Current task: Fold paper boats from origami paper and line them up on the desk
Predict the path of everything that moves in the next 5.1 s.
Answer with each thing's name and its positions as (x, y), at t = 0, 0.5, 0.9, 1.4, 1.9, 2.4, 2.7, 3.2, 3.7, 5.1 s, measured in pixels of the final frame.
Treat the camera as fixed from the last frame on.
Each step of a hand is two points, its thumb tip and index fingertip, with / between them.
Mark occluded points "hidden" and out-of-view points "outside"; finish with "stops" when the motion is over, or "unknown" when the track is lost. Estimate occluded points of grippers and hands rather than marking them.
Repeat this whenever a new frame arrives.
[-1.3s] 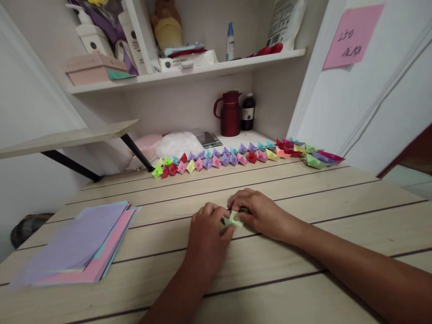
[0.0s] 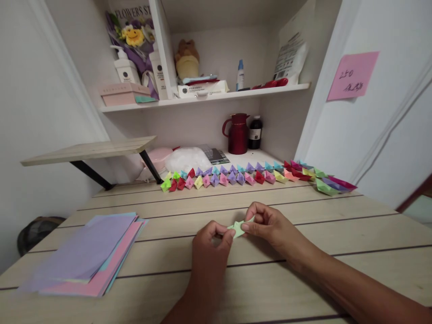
light green paper boat: (238, 229) (238, 230) (240, 234) (229, 218) (237, 223) (240, 232) (237, 227) (235, 230) (231, 223) (238, 237)
left hand: (231, 232)/(231, 240) (231, 231)/(226, 224) (238, 238)/(236, 244) (226, 221)/(228, 233) (237, 227)/(236, 243) (239, 232)/(238, 245) (237, 228)/(237, 241) (235, 229)/(234, 240) (230, 225)/(235, 240) (231, 242)/(233, 245)
right hand: (241, 227)/(248, 223) (240, 222)/(247, 215) (243, 230)/(244, 228) (246, 208)/(238, 225) (240, 230)/(237, 239) (242, 219)/(245, 246) (242, 214)/(240, 243) (235, 224)/(236, 243) (229, 235)/(231, 249) (242, 236)/(245, 240)

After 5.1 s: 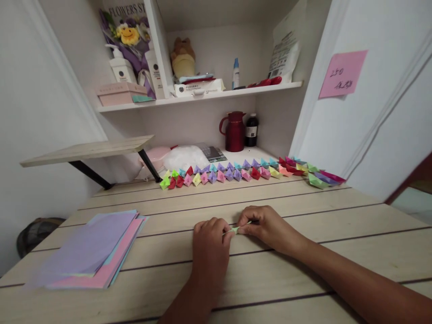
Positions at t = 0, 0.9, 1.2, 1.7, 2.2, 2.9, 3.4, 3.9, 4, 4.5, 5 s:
light green paper boat: (235, 229) (237, 226) (242, 230) (242, 230) (239, 233) (240, 229) (238, 222) (238, 220) (238, 220) (241, 234) (244, 234)
left hand: (229, 234)/(231, 237) (227, 241)/(232, 236) (229, 239)/(235, 239) (231, 239)/(235, 244) (231, 238)/(235, 240) (231, 237)/(235, 243) (227, 242)/(233, 223) (229, 242)/(236, 233) (230, 242)/(238, 234) (230, 243)/(238, 229) (236, 238)/(240, 237)
right hand: (238, 228)/(241, 232) (247, 230)/(243, 218) (244, 239)/(243, 230) (241, 237)/(240, 231) (243, 230)/(239, 232) (244, 221)/(236, 216) (248, 217)/(241, 214) (248, 217)/(239, 210) (246, 221)/(237, 212) (245, 228)/(241, 232) (246, 229)/(239, 232)

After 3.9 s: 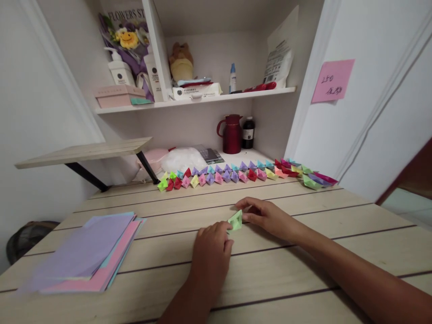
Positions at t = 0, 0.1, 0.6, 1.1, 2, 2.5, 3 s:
light green paper boat: (236, 221) (236, 220) (238, 234) (241, 234) (232, 223) stops
left hand: (226, 243)/(234, 233) (228, 242)/(236, 235) (227, 243)/(235, 229) (234, 239)/(238, 238) (217, 236)/(221, 220) (212, 231)/(214, 217) (208, 228)/(216, 228)
right hand: (245, 218)/(237, 210) (243, 222)/(234, 213) (242, 229)/(238, 232) (243, 229)/(236, 232) (249, 216)/(239, 204) (242, 213)/(237, 205) (256, 239)/(250, 222)

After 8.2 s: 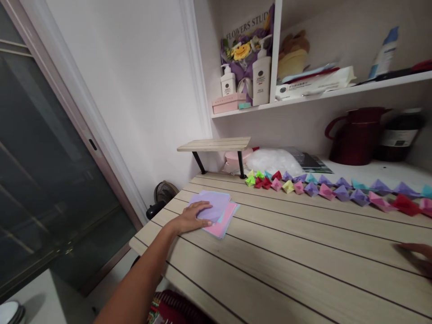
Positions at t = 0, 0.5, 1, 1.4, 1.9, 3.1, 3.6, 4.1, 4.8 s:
lavender origami paper sheet: (211, 204) (211, 204) (244, 184) (400, 249) (386, 248) (395, 232) (406, 237) (413, 249) (398, 236)
left hand: (213, 225)/(213, 208) (213, 222)/(215, 209) (241, 181)/(242, 182) (352, 208)/(354, 211) (367, 226)/(370, 230) (403, 255)/(410, 246) (369, 254)/(415, 257) (378, 258)/(401, 243) (376, 237)/(365, 230)

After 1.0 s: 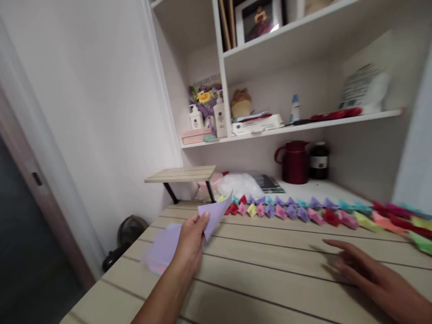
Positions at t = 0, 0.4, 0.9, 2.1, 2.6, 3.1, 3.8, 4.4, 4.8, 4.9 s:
lavender origami paper sheet: (213, 216) (336, 269) (329, 268) (329, 253) (337, 256) (344, 267) (334, 255) (333, 260) stops
left hand: (209, 213)/(212, 212) (300, 232)/(303, 233) (312, 248)/(318, 250) (339, 275)/(341, 265) (320, 277)/(347, 274) (327, 280)/(337, 262) (320, 259)/(315, 251) (314, 258)/(308, 255) stops
right hand: (344, 261)/(335, 243) (360, 267)/(331, 236) (364, 259)/(353, 239) (347, 282)/(329, 259) (352, 287)/(337, 248) (354, 276)/(347, 266) (355, 263)/(343, 247) (363, 269)/(352, 249) (362, 268)/(360, 264) (363, 265)/(361, 265)

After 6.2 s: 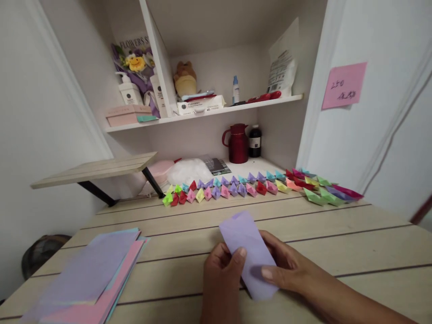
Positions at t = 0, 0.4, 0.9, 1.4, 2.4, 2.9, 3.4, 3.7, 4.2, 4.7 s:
lavender origami paper sheet: (248, 255) (250, 241) (258, 251) (255, 249) (241, 248) (241, 243) (243, 244) (248, 244) (241, 246) (250, 241)
left hand: (247, 249)/(244, 248) (241, 241)/(237, 236) (217, 238)/(219, 234) outside/(266, 260) outside/(259, 261) (266, 301)/(256, 261) (235, 278)/(242, 245) (242, 287)/(251, 258) (250, 296)/(253, 264) (241, 257)/(241, 260)
right hand: (267, 269)/(246, 239) (269, 245)/(261, 223) (272, 257)/(261, 226) (272, 241)/(262, 237) (265, 250)/(266, 248) (258, 239)/(266, 242) (262, 245)/(260, 237) (273, 256)/(259, 246) (255, 243)/(255, 240) (254, 239)/(260, 242)

